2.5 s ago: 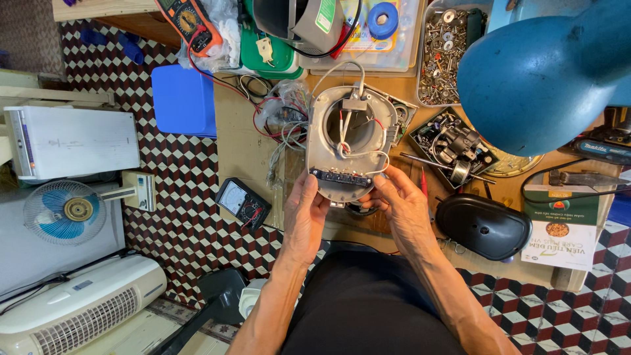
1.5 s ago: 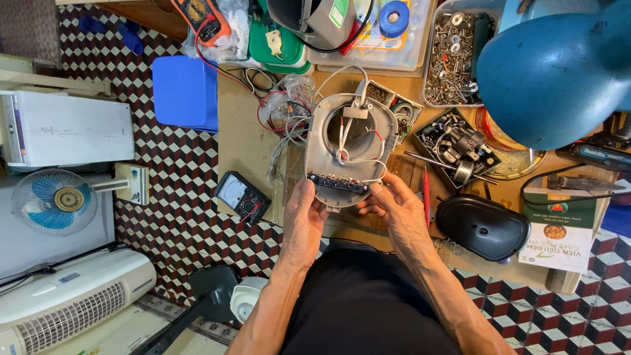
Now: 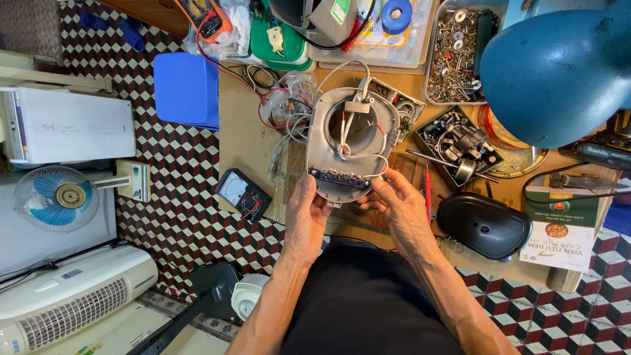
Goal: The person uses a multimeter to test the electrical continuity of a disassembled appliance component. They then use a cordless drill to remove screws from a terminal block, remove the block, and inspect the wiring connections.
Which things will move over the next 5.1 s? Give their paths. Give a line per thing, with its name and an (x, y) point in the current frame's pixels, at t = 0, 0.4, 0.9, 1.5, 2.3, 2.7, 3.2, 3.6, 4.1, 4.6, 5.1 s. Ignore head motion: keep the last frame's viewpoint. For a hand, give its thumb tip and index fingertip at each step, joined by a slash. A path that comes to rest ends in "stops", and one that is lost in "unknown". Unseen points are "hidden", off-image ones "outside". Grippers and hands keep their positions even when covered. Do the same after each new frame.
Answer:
grey plastic appliance housing with wires and black terminal block: (350, 145) (354, 142) (355, 143) (359, 140) (365, 138) (366, 137) (368, 138) (370, 140) (370, 139) (369, 137) (372, 133)
left hand: (307, 180)/(320, 171) (310, 179)/(323, 167) (309, 180)/(323, 169) (314, 176)/(325, 165) (320, 173)/(332, 162) (322, 172)/(334, 163) (326, 173)/(337, 163) (328, 173)/(335, 163) (327, 171)/(336, 160) (325, 170)/(334, 159) (325, 165)/(334, 155)
right hand: (378, 180)/(368, 171) (381, 178)/(373, 168) (381, 179)/(371, 171) (385, 177)/(376, 169) (392, 176)/(382, 170) (392, 175)/(381, 170) (394, 175)/(383, 169) (394, 178)/(384, 172) (394, 176)/(383, 172) (394, 175)/(384, 171) (397, 172)/(386, 167)

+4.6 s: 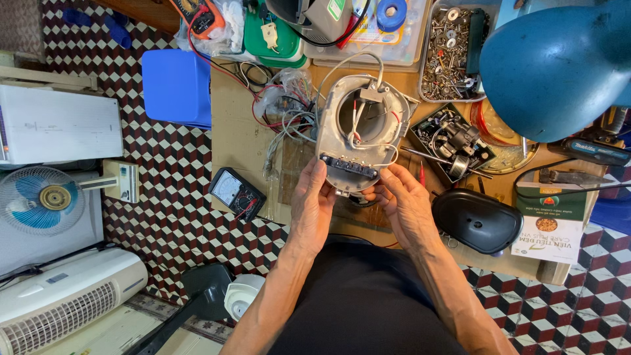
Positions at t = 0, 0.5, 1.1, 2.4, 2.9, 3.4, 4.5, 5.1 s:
grey plastic appliance housing with wires and black terminal block: (361, 134) (363, 131) (363, 131) (339, 146) (366, 166) (348, 165) (368, 174) (367, 185)
yellow and black cordless drill: (603, 135) (603, 135) (603, 135) (603, 135) (603, 135) (603, 135) outside outside
left hand: (317, 168)/(326, 157) (318, 162)/(326, 153) (320, 164)/(327, 154) (312, 174)/(314, 170) (338, 181)/(333, 177) (315, 189)/(311, 183) (327, 206)/(329, 190) (333, 215)/(335, 193)
right hand: (386, 172)/(375, 168) (389, 169)/(377, 164) (389, 169)/(377, 164) (491, 249)/(471, 249) outside/(624, 167) (591, 93)/(600, 81) outside (470, 312)/(474, 297)

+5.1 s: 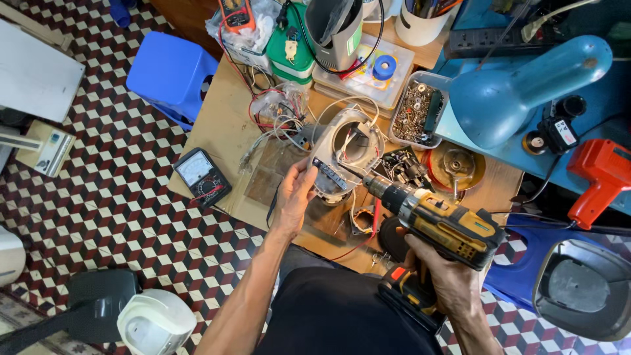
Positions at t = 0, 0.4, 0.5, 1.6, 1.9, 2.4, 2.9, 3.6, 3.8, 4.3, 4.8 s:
yellow and black cordless drill: (434, 242) (426, 242) (425, 241) (417, 240) (417, 240) (415, 241) (417, 240) (417, 242) (416, 243) (407, 246) (408, 245)
right hand: (413, 238)/(416, 230) (400, 235)/(400, 227) (397, 234)/(397, 228) (396, 235)/(397, 225) (395, 236)/(396, 227) (393, 235)/(395, 229) (393, 236)/(396, 222) (393, 238)/(395, 223) (395, 238)/(396, 224) (385, 245)/(389, 227) (383, 240)/(386, 241)

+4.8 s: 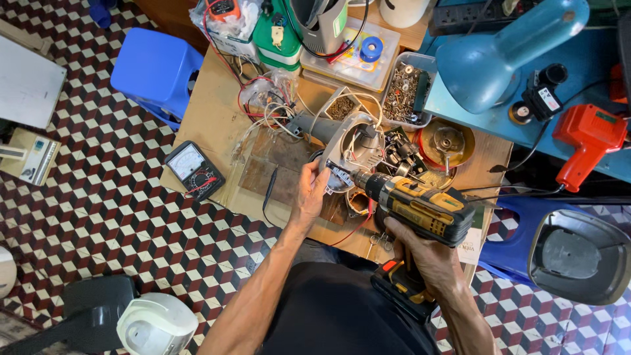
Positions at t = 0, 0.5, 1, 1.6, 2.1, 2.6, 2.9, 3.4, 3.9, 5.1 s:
grey plastic appliance housing with wires and black terminal block: (352, 151) (354, 153) (356, 156) (361, 159) (363, 151) (355, 154) (347, 151) (338, 144) (331, 139) (330, 136)
yellow and black cordless drill: (416, 225) (412, 235) (413, 228) (421, 239) (431, 262) (417, 255) (410, 251) (406, 245) (399, 240) (398, 240)
left hand: (326, 171)/(324, 160) (329, 175)/(328, 146) (331, 172)/(339, 155) (338, 170)/(340, 164) (338, 157)/(347, 137) (335, 173)/(335, 166) (325, 173)/(326, 164) (317, 171)/(322, 164) (307, 168)/(316, 168) (306, 167)/(312, 159)
right hand: (391, 224)/(394, 225) (393, 229)/(392, 226) (393, 223)/(388, 224) (406, 233)/(398, 231) (425, 253)/(422, 246) (408, 245)/(403, 240) (400, 241)/(394, 236) (396, 238)/(389, 233) (387, 232)/(380, 229) (376, 235)/(374, 235)

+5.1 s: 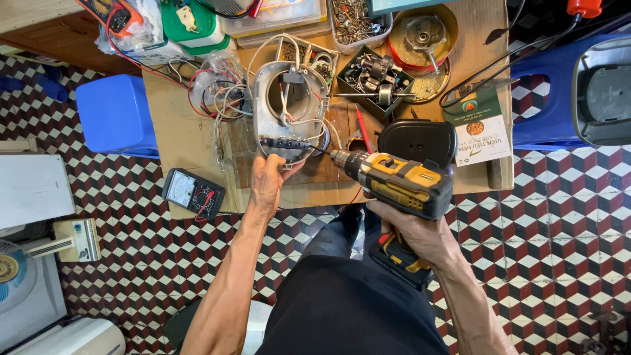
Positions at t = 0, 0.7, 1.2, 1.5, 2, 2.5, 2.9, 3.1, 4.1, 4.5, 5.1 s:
grey plastic appliance housing with wires and black terminal block: (290, 113) (273, 116) (283, 113) (281, 112) (272, 111) (262, 115) (256, 112) (256, 114) (255, 111) (258, 108) (263, 105)
yellow and black cordless drill: (400, 199) (386, 193) (374, 198) (368, 191) (370, 192) (368, 199) (368, 203) (367, 200) (369, 201) (367, 202) (365, 193)
left hand: (281, 159)/(284, 146) (267, 162)/(271, 144) (269, 156)/(279, 153) (269, 156)/(280, 151) (261, 154)/(276, 149) (247, 156)/(269, 145) (244, 155)/(266, 144) (244, 156)/(265, 143) (243, 153)/(264, 144) (251, 150)/(274, 141) (256, 149)/(274, 138)
right hand: (374, 206)/(374, 203) (354, 201)/(358, 204) (338, 211)/(347, 207) (337, 207)/(343, 206) (342, 211)/(351, 206) (336, 214)/(346, 204) (334, 218)/(343, 203) (335, 215)/(342, 203) (337, 218)/(345, 205) (334, 213)/(341, 198) (326, 207)/(336, 199)

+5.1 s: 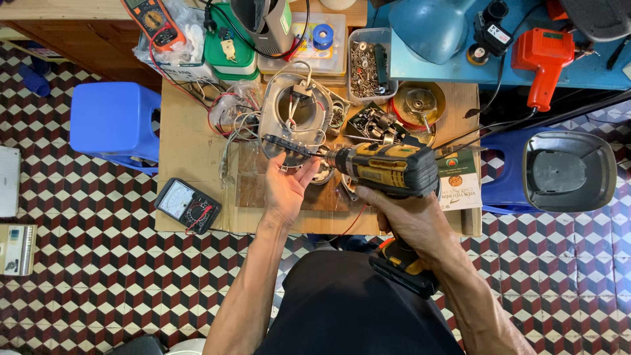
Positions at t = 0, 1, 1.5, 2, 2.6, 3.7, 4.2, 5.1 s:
grey plastic appliance housing with wires and black terminal block: (295, 119) (296, 122) (295, 123) (285, 120) (280, 119) (276, 121) (267, 117) (262, 131)
yellow and black cordless drill: (390, 185) (389, 184) (391, 186) (390, 179) (387, 192) (391, 233) (403, 234) (523, 161)
left hand: (281, 154)/(296, 149) (283, 156)/(299, 151) (281, 156)/(296, 150) (269, 151)/(289, 146) (254, 149)/(286, 138) (255, 150)/(284, 151) (243, 141)/(270, 157) (246, 149)/(270, 157)
right hand: (360, 192)/(363, 192) (359, 194)/(364, 186) (361, 196)/(364, 199) (359, 187)/(365, 194) (356, 199)/(363, 202) (366, 247)/(368, 243) (381, 239)/(380, 240) (512, 155)/(509, 158)

